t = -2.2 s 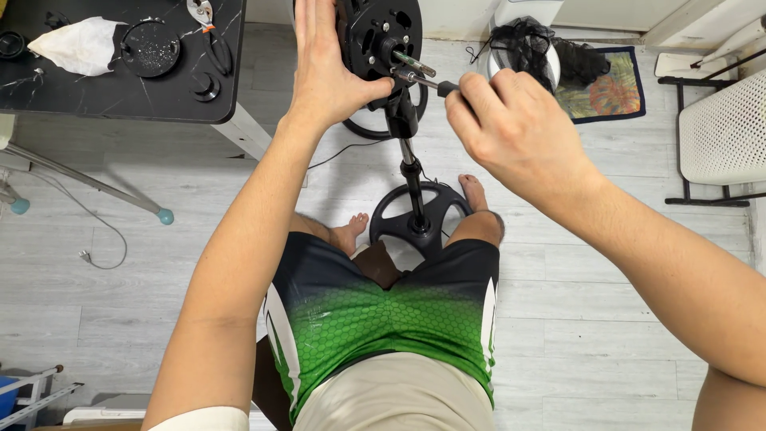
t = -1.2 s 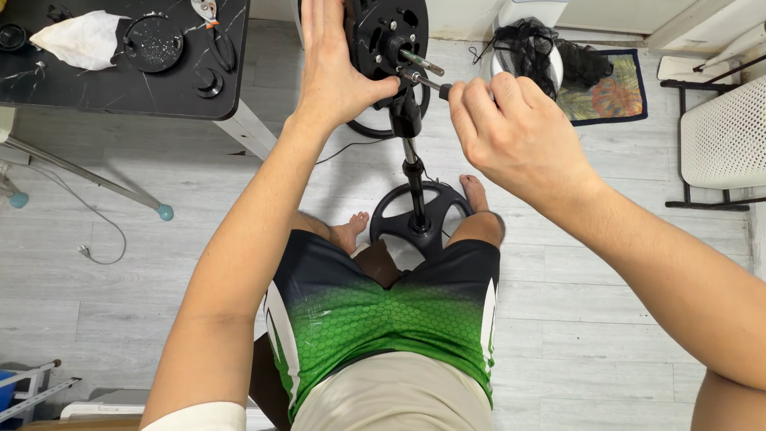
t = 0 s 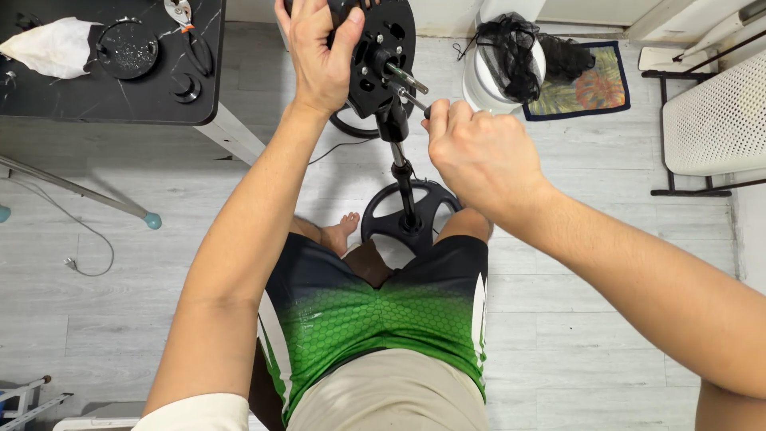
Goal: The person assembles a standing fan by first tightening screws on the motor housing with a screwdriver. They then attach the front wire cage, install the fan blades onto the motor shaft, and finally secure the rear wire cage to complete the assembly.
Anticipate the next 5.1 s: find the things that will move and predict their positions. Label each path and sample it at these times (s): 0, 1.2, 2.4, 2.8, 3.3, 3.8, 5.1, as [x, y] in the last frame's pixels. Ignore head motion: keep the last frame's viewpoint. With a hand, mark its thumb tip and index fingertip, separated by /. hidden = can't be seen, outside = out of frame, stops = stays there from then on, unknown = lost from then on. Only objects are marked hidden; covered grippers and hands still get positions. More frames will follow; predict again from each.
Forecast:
black-handled socket screwdriver: [427, 111] [453, 82] [450, 84] [449, 84] [448, 84] [443, 82] [452, 87]
left hand: [358, 16]/[360, 28] [369, 20]/[370, 29] [369, 26]/[366, 39] [368, 25]/[368, 40] [369, 25]/[366, 43] [371, 25]/[369, 35] [366, 25]/[366, 32]
right hand: [432, 126]/[457, 125] [450, 91]/[471, 87] [449, 94]/[467, 88] [447, 93]/[465, 87] [452, 97]/[462, 84] [441, 101]/[460, 63] [443, 110]/[444, 73]

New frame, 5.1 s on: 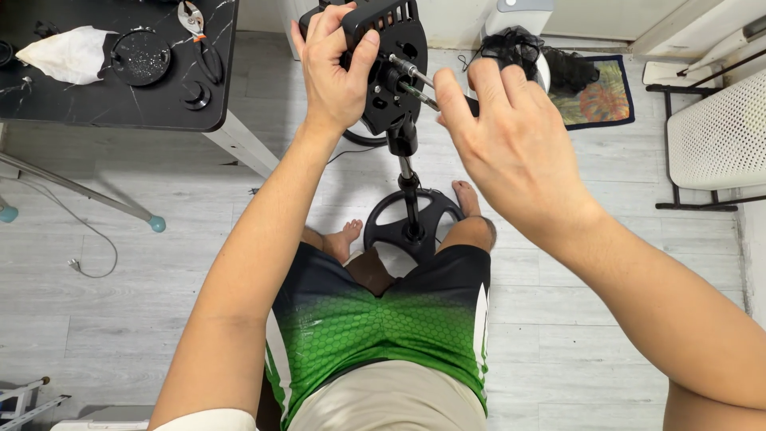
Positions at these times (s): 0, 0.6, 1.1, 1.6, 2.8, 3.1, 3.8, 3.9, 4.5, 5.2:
black-handled socket screwdriver: [462, 101] [448, 82] [442, 105] [446, 126] [441, 127] [437, 118] [436, 117] [437, 118] [477, 115] [474, 112]
right hand: [452, 123]/[454, 86] [484, 98]/[485, 81] [449, 120]/[461, 106] [448, 137]/[457, 128] [442, 140]/[449, 125] [459, 139]/[443, 111] [434, 125]/[454, 127] [431, 127]/[448, 122] [468, 117]/[481, 113] [466, 113]/[477, 111]

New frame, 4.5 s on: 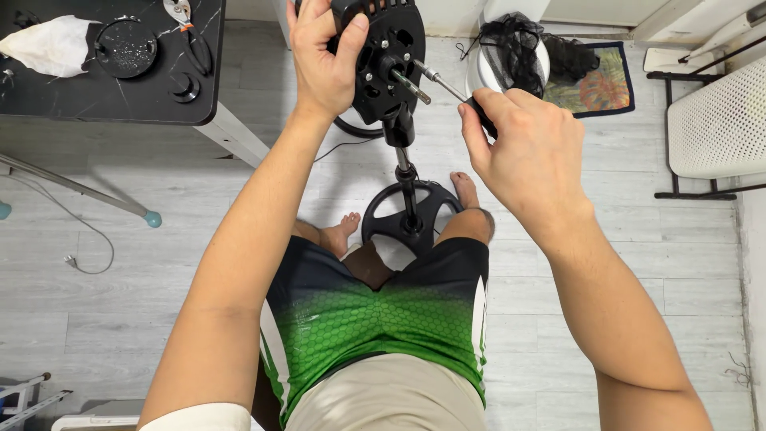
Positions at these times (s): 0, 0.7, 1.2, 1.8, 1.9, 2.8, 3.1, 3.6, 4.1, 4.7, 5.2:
black-handled socket screwdriver: [472, 104] [468, 101] [466, 100] [463, 89] [463, 85] [452, 96] [501, 125] hidden hidden [473, 48] [466, 33]
black standing fan body with motor housing: [383, 57] [383, 59] [383, 58] [382, 59] [382, 58] [374, 61] [390, 69] [414, 84] [425, 68] [402, 73] [398, 71]
left hand: [363, 21]/[360, 36] [364, 21]/[364, 34] [364, 19]/[359, 39] [363, 22]/[365, 33] [364, 23]/[365, 36] [357, 26]/[363, 34] [377, 45]/[383, 37] [397, 104]/[335, 44] [387, 76]/[353, 2] [362, 35]/outside [369, 45]/outside
right hand: [462, 107]/[475, 102] [459, 102]/[471, 100] [459, 110]/[475, 88] [482, 110]/[472, 90] [468, 101]/[476, 84] [449, 96]/[472, 115] [506, 125]/[520, 129] [468, 40]/[439, 51] [483, 38]/[457, 45] [456, 44]/[443, 27] [426, 37]/[441, 57]

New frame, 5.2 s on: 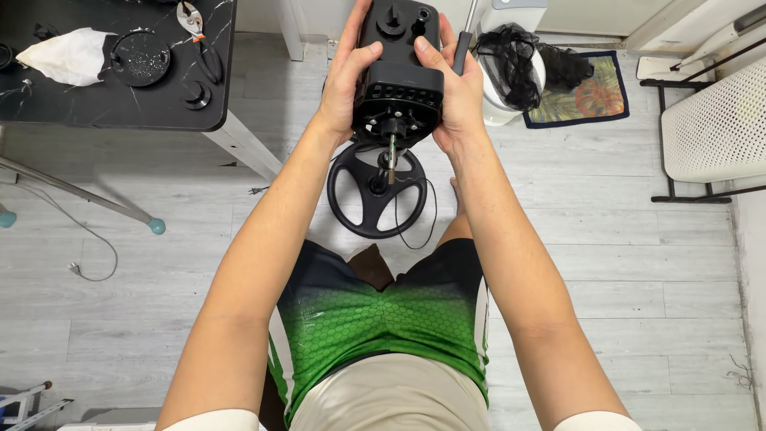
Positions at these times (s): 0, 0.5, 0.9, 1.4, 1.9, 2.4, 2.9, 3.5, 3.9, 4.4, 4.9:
black-handled socket screwdriver: [464, 38] [462, 53] [452, 43] [296, 64] [71, 124] [98, 76] [91, 50] [98, 45] [77, 39] [91, 65] [91, 65]
black standing fan body with motor housing: [400, 74] [394, 81] [387, 79] [370, 93] stops
left hand: [372, 50]/outside [371, 53]/outside [361, 56]/[354, 1] [342, 63]/[340, 24] [214, 112]/[251, 100] [205, 105]/[189, 83] [186, 96]/[169, 81] [191, 94]/[174, 80] [178, 81]/[160, 61] [130, 6]/[113, 29] outside/[114, 10]
right hand: [426, 42]/[441, 61] [418, 53]/[434, 32] [413, 56]/[433, 51] [364, 73]/[393, 77] [232, 143]/[230, 111] [204, 127]/[192, 92] [203, 108]/[185, 89] [207, 106]/[190, 87] [198, 97]/[186, 79] [174, 10]/[201, 19] outside

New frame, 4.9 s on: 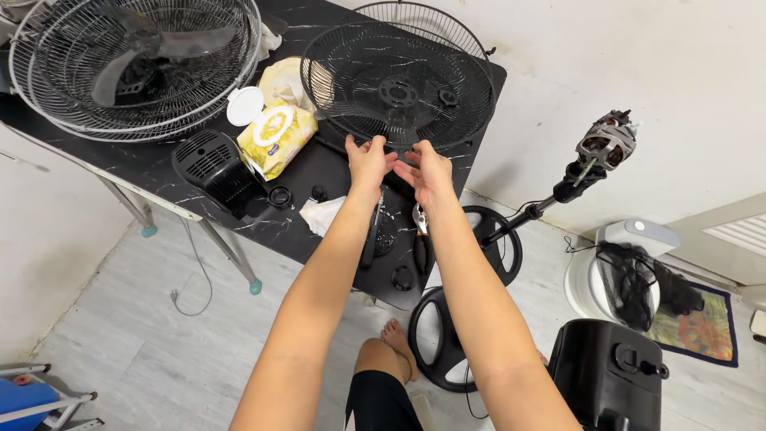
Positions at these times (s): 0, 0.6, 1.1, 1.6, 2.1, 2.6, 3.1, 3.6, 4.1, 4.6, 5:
black wire fan cage: [397, 91] [424, 101] [398, 190] [471, 279] [550, 334] [580, 394] outside [536, 415] [566, 375] [566, 357] [565, 359]
black plastic lock nut ring: [448, 97] [493, 108] [472, 201] [571, 318] [658, 388] outside outside outside outside outside outside
left hand: [382, 138]/[349, 137] [381, 174]/[358, 156] [314, 251]/[292, 200] [320, 315]/[318, 250] [359, 330]/[370, 258] [376, 355]/[391, 268] [362, 380]/[388, 288] [384, 337]/[400, 266] [433, 281]/[437, 246] [440, 270]/[438, 248] [437, 271]/[435, 249]
right hand: [418, 144]/[414, 152] [434, 185]/[429, 178] [425, 295]/[414, 311] [548, 329]/[592, 281] [627, 380]/[655, 322] [738, 420]/outside outside outside [646, 427]/outside [512, 384]/[540, 376] [521, 378]/[559, 386]

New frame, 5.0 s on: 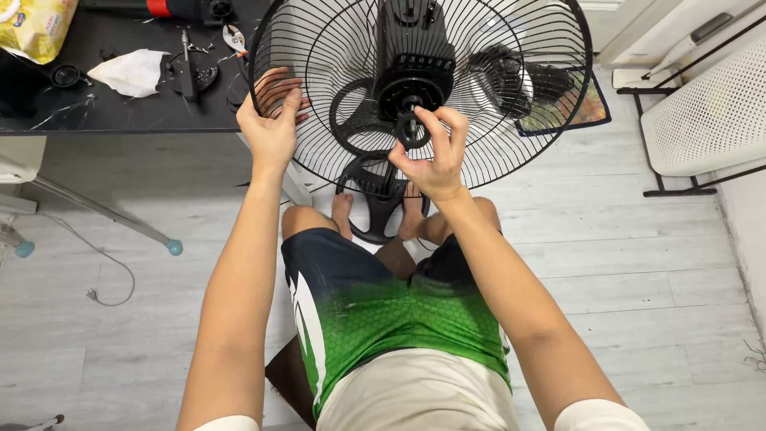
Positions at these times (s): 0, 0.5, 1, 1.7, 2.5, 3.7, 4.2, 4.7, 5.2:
black plastic lock nut ring: [413, 129] [411, 126] [413, 113] [412, 107] [416, 109] [412, 107] [411, 104] stops
right hand: [402, 138]/[418, 111] [400, 137]/[415, 115] [405, 116]/[421, 92] [402, 118]/[416, 97] [406, 117]/[421, 96] [402, 119]/[416, 95] [395, 121]/[422, 89] [420, 121]/[410, 93] [396, 117]/[419, 82]

